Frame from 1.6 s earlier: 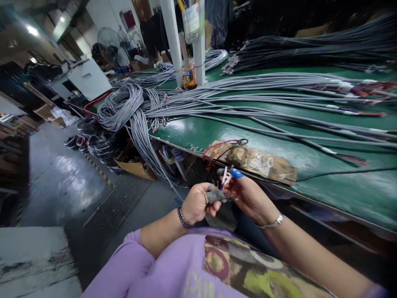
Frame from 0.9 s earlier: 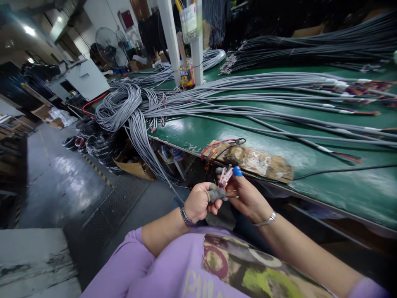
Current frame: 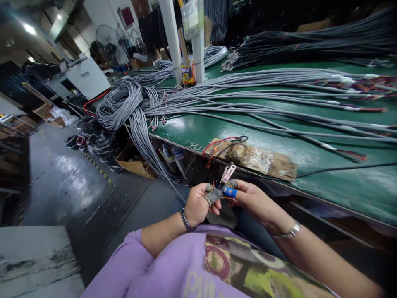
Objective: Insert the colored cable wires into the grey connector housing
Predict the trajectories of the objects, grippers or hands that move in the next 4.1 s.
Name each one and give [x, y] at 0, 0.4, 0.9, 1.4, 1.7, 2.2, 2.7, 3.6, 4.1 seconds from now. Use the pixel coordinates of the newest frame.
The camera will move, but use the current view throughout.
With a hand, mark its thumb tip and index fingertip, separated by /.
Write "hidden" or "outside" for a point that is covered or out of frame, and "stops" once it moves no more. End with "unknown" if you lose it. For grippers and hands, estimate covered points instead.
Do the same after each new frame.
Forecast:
left hand: [222, 190]/[217, 199] [226, 187]/[220, 193] [226, 185]/[220, 191] [226, 189]/[220, 196] [225, 186]/[219, 193] [226, 184]/[220, 192] [228, 197]/[219, 201] [231, 201]/[221, 204] [230, 200]/[222, 203]
right hand: [224, 192]/[226, 192] [237, 164]/[227, 174] [234, 166]/[227, 175] [234, 167]/[226, 174] [234, 166]/[227, 174] [233, 167]/[227, 173] [222, 192]/[224, 192] [226, 198]/[227, 199] [221, 193]/[224, 195]

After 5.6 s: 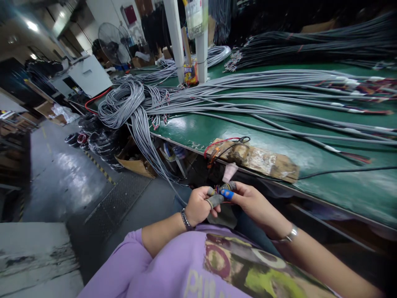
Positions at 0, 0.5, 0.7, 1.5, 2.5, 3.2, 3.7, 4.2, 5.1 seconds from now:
grey cable with colored wire ends: [218, 193] [219, 186] [219, 185] [219, 189] [219, 194] [218, 192] [217, 190] [222, 186] [220, 187]
left hand: [226, 196]/[218, 202] [225, 187]/[217, 193] [226, 184]/[218, 189] [225, 190]/[216, 196] [227, 194]/[218, 201] [223, 190]/[218, 198] [222, 189]/[217, 195] [229, 185]/[224, 191] [225, 184]/[220, 191]
right hand: [220, 191]/[223, 194] [235, 167]/[227, 176] [235, 165]/[226, 177] [238, 168]/[228, 176] [235, 185]/[233, 189] [223, 191]/[226, 194] [238, 172]/[231, 181] unknown

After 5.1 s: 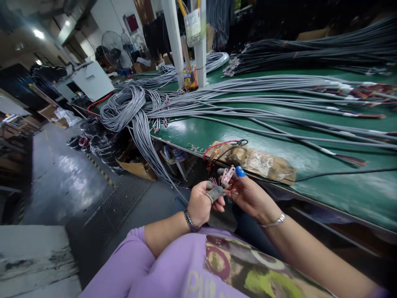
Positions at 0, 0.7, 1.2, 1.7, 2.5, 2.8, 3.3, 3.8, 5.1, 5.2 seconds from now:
left hand: [224, 186]/[219, 193] [220, 188]/[216, 194] [220, 182]/[216, 190] [221, 185]/[217, 192] [229, 199]/[223, 206] [221, 190]/[218, 197] [225, 195]/[223, 199] [224, 193]/[220, 201] [227, 187]/[223, 193] [227, 187]/[223, 194]
right hand: [234, 167]/[225, 174] [236, 165]/[224, 174] [232, 167]/[226, 174] [236, 167]/[227, 175] [226, 189]/[228, 195] [226, 192]/[226, 195] [227, 185]/[224, 194] [222, 191]/[225, 197] [235, 168]/[223, 177] [235, 167]/[223, 175]

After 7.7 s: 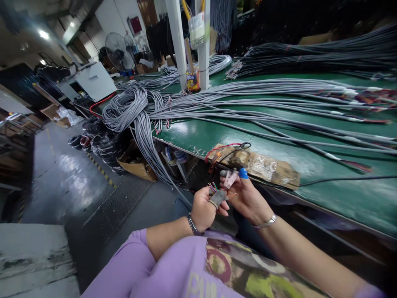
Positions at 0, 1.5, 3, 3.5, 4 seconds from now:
left hand: [226, 190]/[223, 196] [224, 188]/[221, 192] [231, 201]/[225, 205] [224, 196]/[221, 203] [228, 190]/[225, 196]
right hand: [240, 168]/[230, 175] [238, 167]/[225, 179] [222, 194]/[223, 197] [232, 183]/[231, 190] [241, 170]/[228, 183]

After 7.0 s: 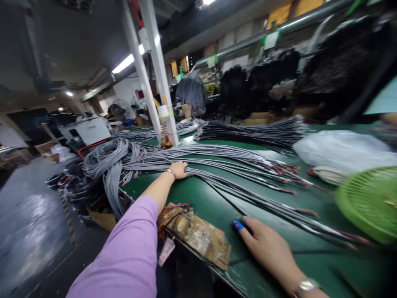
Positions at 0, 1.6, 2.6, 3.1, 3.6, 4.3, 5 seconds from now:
bunch of grey cables: [239, 193] outside outside outside outside outside [97, 296]
left hand: [192, 175]/[187, 166] outside outside outside outside [117, 267]/[125, 282] [153, 277]/[163, 282]
right hand: [238, 224]/[237, 229] [231, 224]/[235, 233] outside outside/[141, 280] [142, 279]/[143, 283] outside outside

